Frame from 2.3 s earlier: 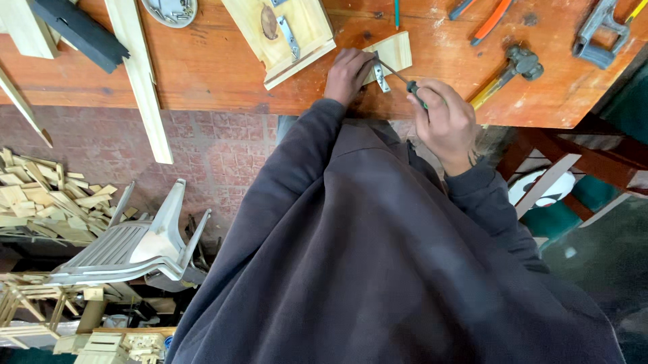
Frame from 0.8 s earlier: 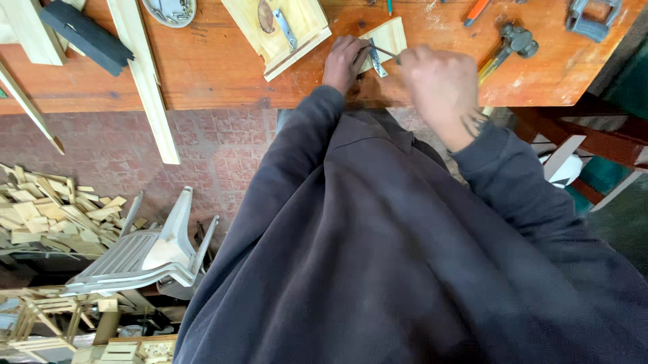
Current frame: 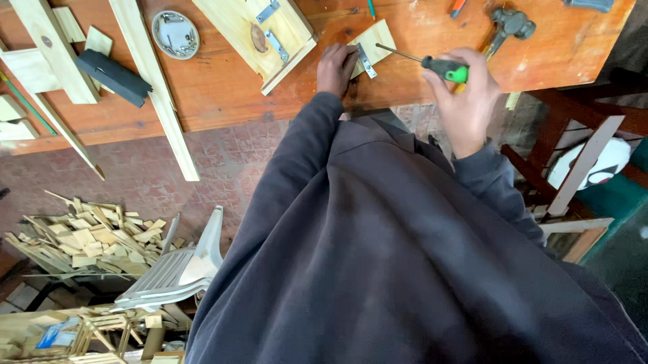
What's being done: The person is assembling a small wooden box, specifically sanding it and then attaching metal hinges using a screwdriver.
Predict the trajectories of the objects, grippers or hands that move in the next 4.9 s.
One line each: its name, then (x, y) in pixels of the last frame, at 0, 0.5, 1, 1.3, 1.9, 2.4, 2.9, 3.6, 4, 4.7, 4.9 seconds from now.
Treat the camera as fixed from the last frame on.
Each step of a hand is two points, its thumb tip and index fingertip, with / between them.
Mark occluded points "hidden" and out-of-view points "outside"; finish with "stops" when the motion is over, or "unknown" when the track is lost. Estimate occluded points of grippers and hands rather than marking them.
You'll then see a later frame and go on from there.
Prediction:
screwdriver with green and black handle: (423, 62) (384, 61) (382, 62) (377, 60) (378, 60) (367, 58) (375, 57) (382, 58) (384, 56) (380, 57) (375, 61)
right hand: (425, 69)/(444, 55) (387, 69)/(395, 58) (385, 68)/(394, 64) (402, 72)/(396, 73) (410, 69)/(402, 78) (378, 71)/(378, 60) (373, 67)/(391, 59) (395, 59)/(400, 73) (418, 69)/(404, 72) (406, 62)/(399, 69) (400, 68)/(396, 77)

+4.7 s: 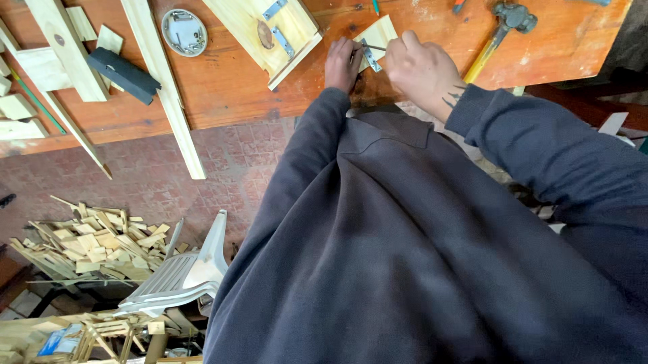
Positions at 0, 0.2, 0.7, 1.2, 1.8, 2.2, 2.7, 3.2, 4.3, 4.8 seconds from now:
right hand: (410, 54)/(404, 62) (404, 61)/(400, 70) (408, 54)/(411, 72) (404, 63)/(406, 71) (396, 55)/(399, 64) (404, 57)/(402, 61) (398, 63)/(400, 67) (413, 42)/(410, 52) (408, 49)/(413, 60) (416, 52)/(416, 61)

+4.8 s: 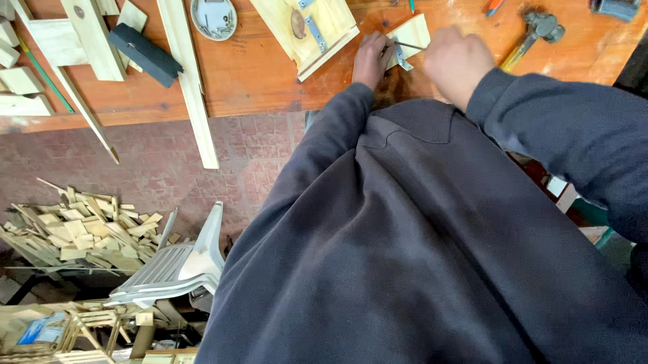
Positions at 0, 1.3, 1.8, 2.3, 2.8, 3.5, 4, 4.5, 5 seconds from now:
screwdriver with green and black handle: (422, 49) (418, 52) (427, 47) (421, 47) (410, 46) (411, 46) (424, 42) (414, 44) (408, 52)
right hand: (450, 59)/(449, 68) (434, 68)/(436, 78) (452, 60)/(448, 67) (433, 62)/(440, 56) (430, 63)/(432, 74) (425, 63)/(429, 69) (443, 52)/(447, 66) (436, 64)/(434, 69) (417, 74)/(424, 76)

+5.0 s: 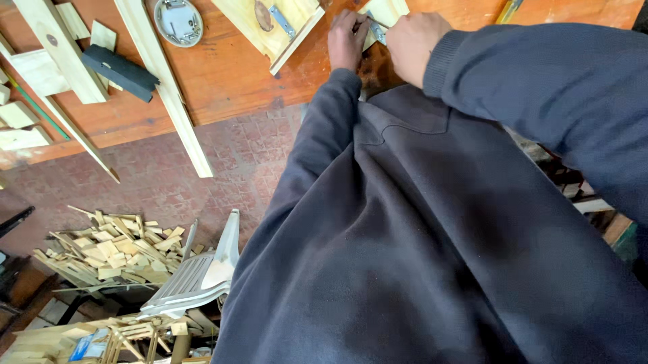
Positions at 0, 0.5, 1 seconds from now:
right hand: (399, 50)/(407, 52) (411, 40)/(412, 46) (403, 44)/(407, 49)

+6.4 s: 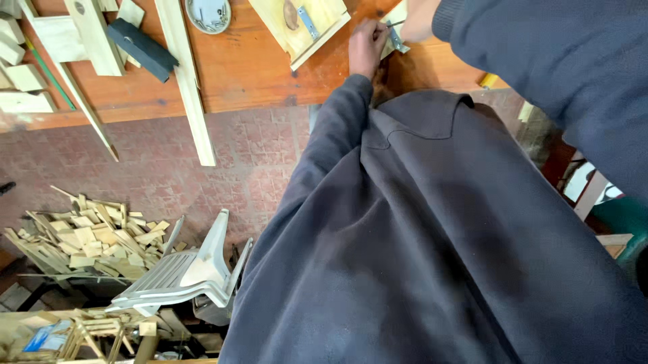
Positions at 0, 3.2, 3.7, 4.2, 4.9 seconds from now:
screwdriver with green and black handle: (403, 22) hidden hidden hidden (445, 59)
small rectangular wooden board: (394, 27) (394, 45) (392, 46) (396, 38) (371, 47)
metal L-shaped bracket: (396, 38) (391, 56) (390, 54) (391, 53) (377, 62)
left hand: (387, 29)/(381, 36) (384, 46)/(380, 53) (380, 45)/(376, 53) (381, 45)/(378, 48) (372, 79)/(357, 54)

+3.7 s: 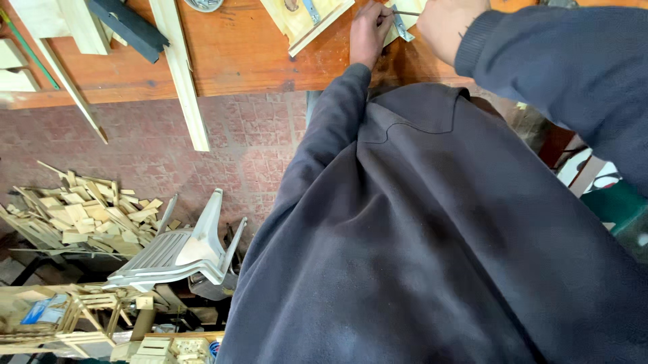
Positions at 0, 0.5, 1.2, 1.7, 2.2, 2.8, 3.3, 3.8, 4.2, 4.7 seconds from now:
screwdriver with green and black handle: hidden hidden (456, 34) (481, 20) stops
small rectangular wooden board: (402, 17) (408, 10) (384, 19) (399, 22) (407, 15) (402, 16) (408, 17) stops
metal L-shaped bracket: (400, 26) (401, 26) (389, 37) (408, 31) (422, 23) (414, 21) (404, 31) (402, 28) stops
left hand: (390, 16)/(385, 25) (391, 16)/(387, 19) (378, 53)/(364, 25) (385, 40)/(378, 27) (393, 28)/(388, 16) (387, 25)/(383, 17) (388, 25)/(380, 6) (373, 53)/(379, 13) (370, 49)/(381, 25) (362, 50)/(385, 23)

